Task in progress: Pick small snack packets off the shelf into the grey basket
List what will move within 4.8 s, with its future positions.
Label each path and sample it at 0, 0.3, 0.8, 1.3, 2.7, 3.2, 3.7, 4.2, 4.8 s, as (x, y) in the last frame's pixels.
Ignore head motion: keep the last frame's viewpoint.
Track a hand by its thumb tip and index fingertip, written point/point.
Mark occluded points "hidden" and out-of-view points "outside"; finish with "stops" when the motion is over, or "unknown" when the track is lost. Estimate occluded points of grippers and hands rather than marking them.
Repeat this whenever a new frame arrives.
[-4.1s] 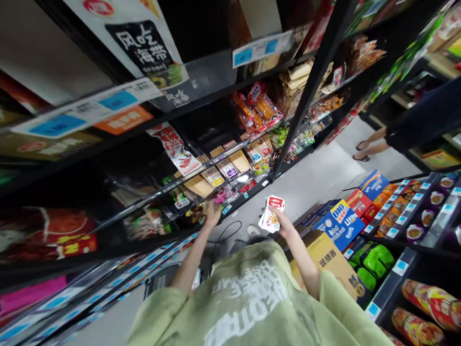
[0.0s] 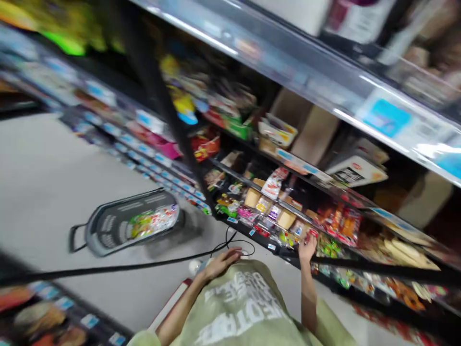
red-and-white snack packets: (310, 236) (294, 240) hidden hidden hidden hidden hidden hidden hidden
orange-and-white snack packets: hidden hidden hidden (76, 206) (147, 217) (142, 216) (125, 210) (124, 206) (124, 212)
left hand: (239, 253)/(244, 250) (195, 252)/(209, 236) (108, 240)/(127, 232) (105, 208)/(111, 209) (157, 222)/(153, 221) (147, 219)/(150, 219) (129, 213)/(131, 217) (123, 209)/(130, 212) (119, 217)/(122, 221)
right hand: (306, 238)/(304, 231) (241, 238)/(240, 230) (185, 220)/(184, 217) (148, 205)/(143, 203) (169, 217)/(171, 217) (159, 217)/(160, 218) (136, 212)/(140, 213) (140, 206)/(145, 207) (143, 209)/(148, 209)

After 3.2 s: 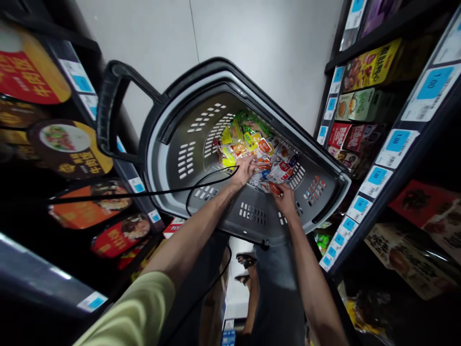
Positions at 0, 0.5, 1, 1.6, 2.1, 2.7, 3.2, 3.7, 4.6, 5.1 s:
orange-and-white snack packets: (261, 171) (260, 179) (269, 186) (254, 190) (249, 190) (224, 195) (223, 191) (225, 192) (247, 223) (244, 217)
left hand: (258, 164)/(259, 163) (256, 165)/(249, 164) (259, 167)/(257, 162) (237, 160)/(234, 151) (257, 194)/(256, 174) (240, 203)/(239, 187) (240, 201)/(241, 186) (241, 203)/(240, 185) (247, 233)/(260, 220) (241, 232)/(253, 219)
right hand: (271, 190)/(270, 186) (266, 192)/(266, 185) (282, 192)/(282, 183) (277, 201)/(280, 195) (258, 197)/(260, 187) (280, 150)/(284, 152) (256, 152)/(252, 153) (251, 165)/(246, 165) (247, 214)/(249, 207) (276, 168)/(277, 161)

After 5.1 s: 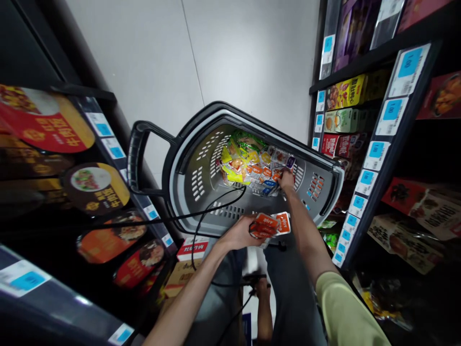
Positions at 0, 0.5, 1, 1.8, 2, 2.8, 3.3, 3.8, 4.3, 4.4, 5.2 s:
orange-and-white snack packets: (268, 226) (258, 223) (261, 279) hidden hidden hidden hidden hidden hidden hidden hidden
right hand: (278, 178)/(278, 172) (265, 175)/(263, 175) (256, 172)/(252, 172) unknown

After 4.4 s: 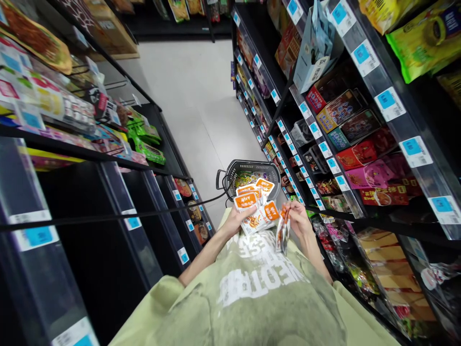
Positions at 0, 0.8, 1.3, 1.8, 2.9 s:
left hand: (257, 208)/(256, 201) (255, 217)/(259, 206) (263, 222)/(264, 208) (258, 213)/(258, 205) (257, 215)/(263, 188)
right hand: (290, 211)/(293, 209) (266, 196)/(266, 195) (270, 194)/(272, 191) (294, 198)/(292, 195) (265, 215)/(261, 201)

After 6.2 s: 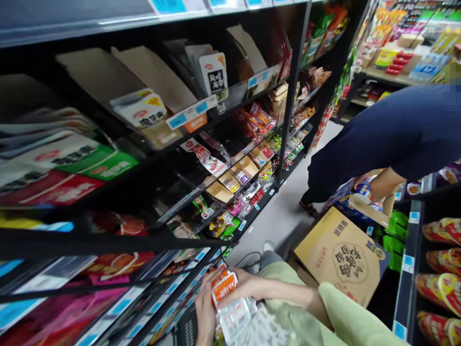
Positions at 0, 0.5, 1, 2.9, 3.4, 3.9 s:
orange-and-white snack packets: (230, 304) (252, 242) (273, 205) (270, 187) (269, 185) (271, 178)
left hand: (210, 277)/(219, 275) (243, 231)/(246, 233) (265, 202)/(258, 201) (271, 188)/(280, 191) unknown
right hand: (222, 310)/(216, 284) (245, 248)/(244, 230) (269, 200)/(269, 196) (267, 182)/(266, 174) (263, 179)/(261, 174) (274, 168)/(268, 176)

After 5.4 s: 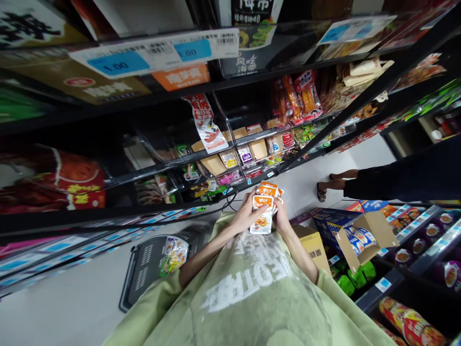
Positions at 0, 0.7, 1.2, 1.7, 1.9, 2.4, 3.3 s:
orange-and-white snack packets: (264, 207) (269, 204) (268, 179) (265, 189) (265, 190) (267, 200) (267, 191)
left hand: (266, 206)/(261, 190) (270, 214)/(263, 188) (273, 193)/(267, 184) (269, 199)/(266, 186) (269, 202)/(268, 192) (272, 209)/(272, 199) (265, 204)/(262, 196)
right hand: (273, 196)/(267, 194) (264, 207)/(266, 198) (266, 187)/(267, 175) (262, 189)/(263, 183) (260, 195)/(263, 186) (269, 201)/(266, 186) (273, 196)/(269, 183)

